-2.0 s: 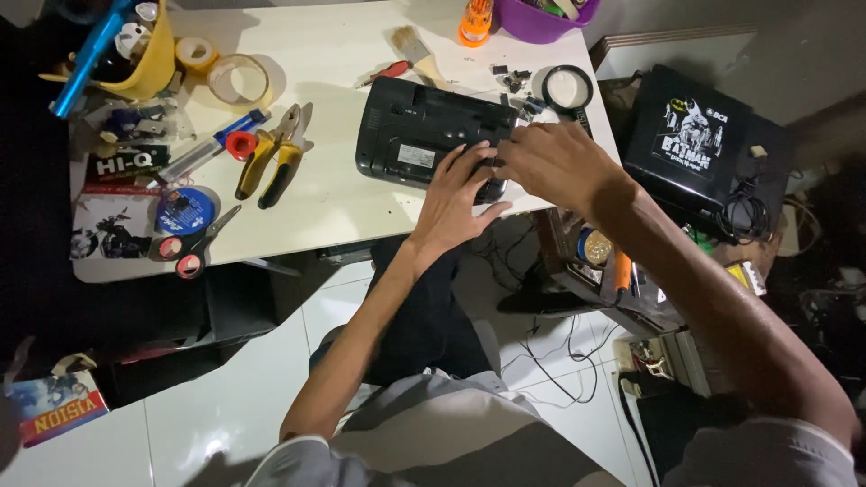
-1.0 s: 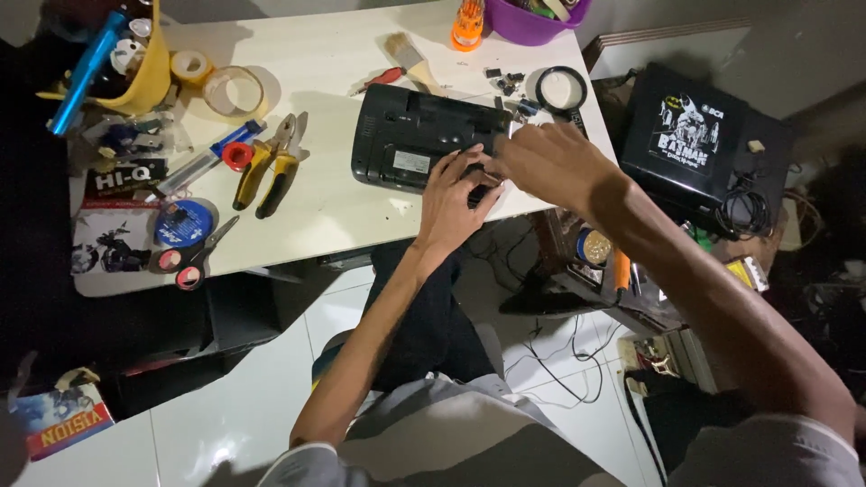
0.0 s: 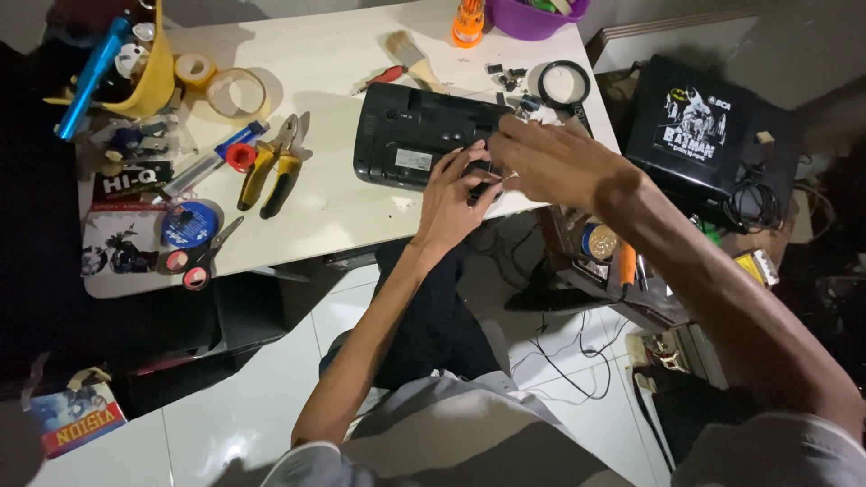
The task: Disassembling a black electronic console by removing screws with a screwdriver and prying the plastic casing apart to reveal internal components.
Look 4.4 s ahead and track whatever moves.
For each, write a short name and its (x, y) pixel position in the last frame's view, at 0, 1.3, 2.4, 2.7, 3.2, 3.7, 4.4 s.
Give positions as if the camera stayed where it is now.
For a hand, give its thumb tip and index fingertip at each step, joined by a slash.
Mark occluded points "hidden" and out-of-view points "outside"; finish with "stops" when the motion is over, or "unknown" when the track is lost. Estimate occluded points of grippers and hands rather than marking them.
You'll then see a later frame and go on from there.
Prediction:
left hand: (501, 181)/(492, 179) (503, 182)/(493, 180) (502, 182)/(492, 180) (501, 182)/(492, 179) (500, 194)/(488, 179) (492, 203)/(491, 168) (494, 205)/(501, 163)
right hand: (495, 180)/(500, 159) (511, 170)/(514, 168) (509, 169)/(499, 152) (502, 173)/(513, 160) (502, 165)/(511, 161) (506, 164)/(498, 155) (497, 178)/(513, 164)

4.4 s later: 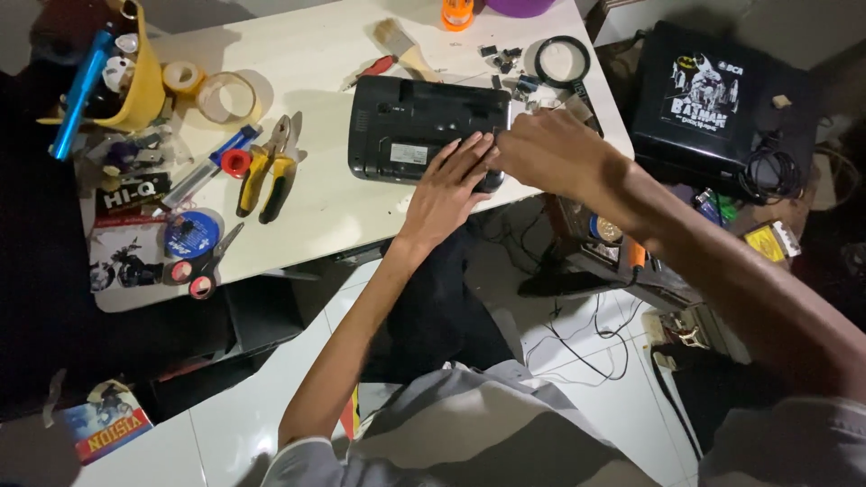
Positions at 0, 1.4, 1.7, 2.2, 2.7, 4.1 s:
left hand: (496, 194)/(500, 150) (492, 196)/(493, 152) (490, 193)/(493, 152) (492, 192)/(491, 154) (493, 192)/(485, 160) (396, 185)/(340, 124)
right hand: (497, 166)/(513, 150) (509, 172)/(510, 157) (503, 172)/(506, 160) (504, 163)/(515, 156) (500, 165)/(497, 166) (493, 205)/(504, 177)

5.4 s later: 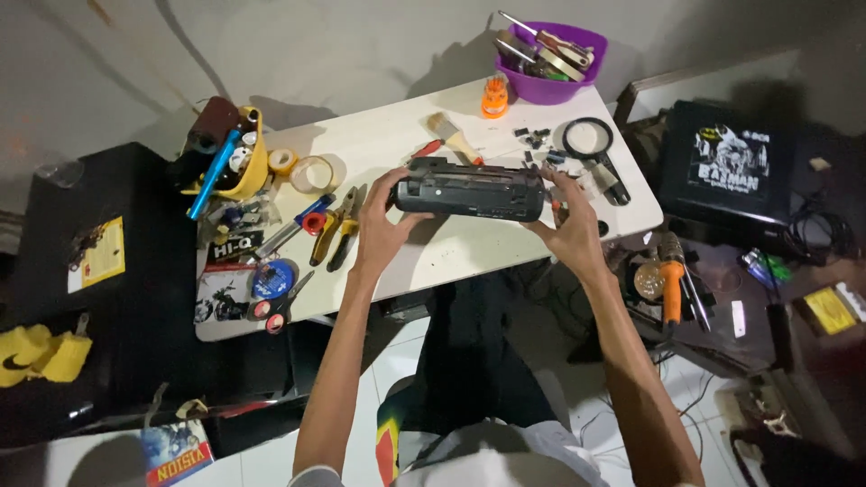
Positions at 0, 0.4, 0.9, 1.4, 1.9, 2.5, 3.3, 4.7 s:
black electronic console: (470, 191) (459, 194) (458, 214) (453, 216) (442, 212) (445, 207) (445, 204) (434, 201)
amber-handled screwdriver: (555, 203) (555, 194) (541, 221) (521, 222) (490, 220) (503, 222) stops
left hand: (433, 213)/(407, 171) (409, 215)/(390, 175) (452, 260)/(403, 179) (466, 266)/(453, 218) (441, 245)/(442, 200) (463, 246)/(466, 181) (457, 238)/(463, 181) (450, 233)/(423, 192)
right hand: (525, 215)/(543, 169) (515, 213)/(537, 157) (502, 239)/(515, 189) (484, 246)/(492, 193) (452, 249)/(463, 180) (454, 249)/(471, 177) (461, 245)/(477, 184) (480, 180)/(436, 182)

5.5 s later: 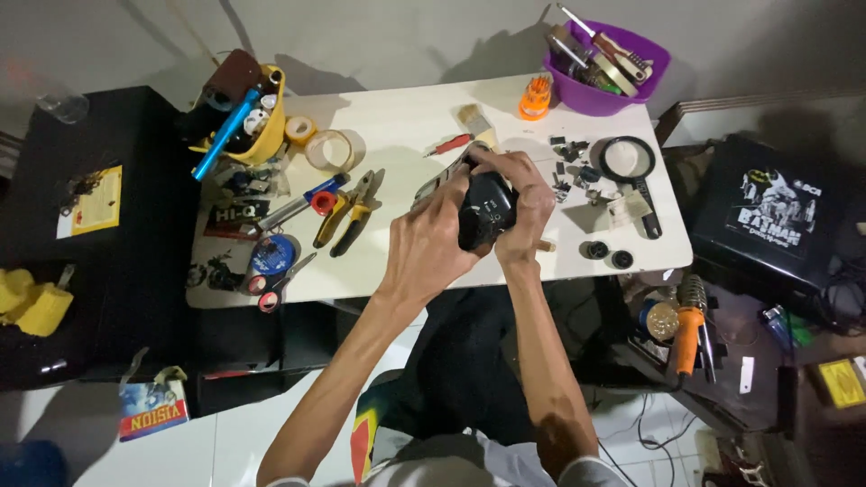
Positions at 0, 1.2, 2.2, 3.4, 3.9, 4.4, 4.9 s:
left hand: (488, 231)/(466, 173) (475, 241)/(461, 181) (482, 255)/(489, 192) (474, 267)/(484, 205) (468, 258)/(482, 200) (467, 256)/(482, 200) (465, 256)/(474, 196)
right hand: (537, 186)/(473, 155) (490, 234)/(496, 220) (506, 253)/(535, 206) (500, 261)/(525, 222) (518, 276)/(518, 260) (604, 264)/(614, 245) (610, 262)/(634, 245)

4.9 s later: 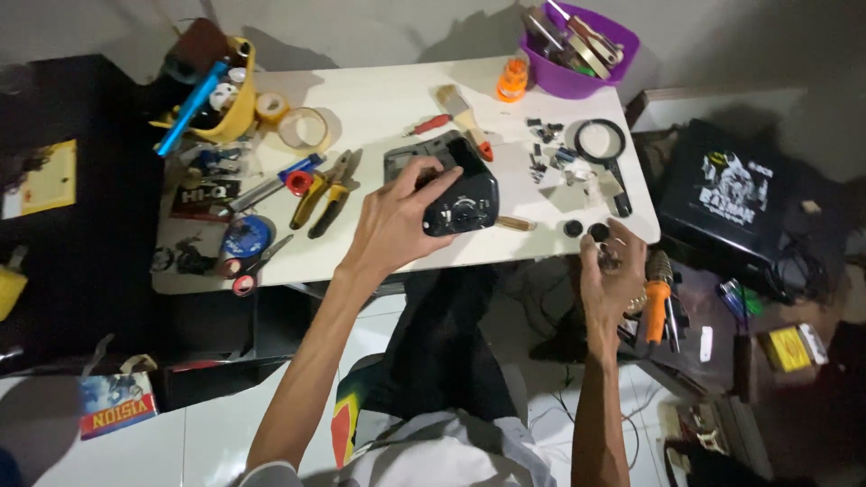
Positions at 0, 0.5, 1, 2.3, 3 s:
round black knob: (599, 233) (500, 211) (459, 196) stops
left hand: (450, 234)/(459, 171) (449, 223)/(458, 161) (456, 215)/(447, 159) (452, 219)/(439, 167) (453, 215)/(445, 163)
right hand: (587, 239)/(609, 222) (493, 219)/(505, 188) (466, 212)/(455, 194) (456, 217)/(450, 193) (447, 213)/(465, 182)

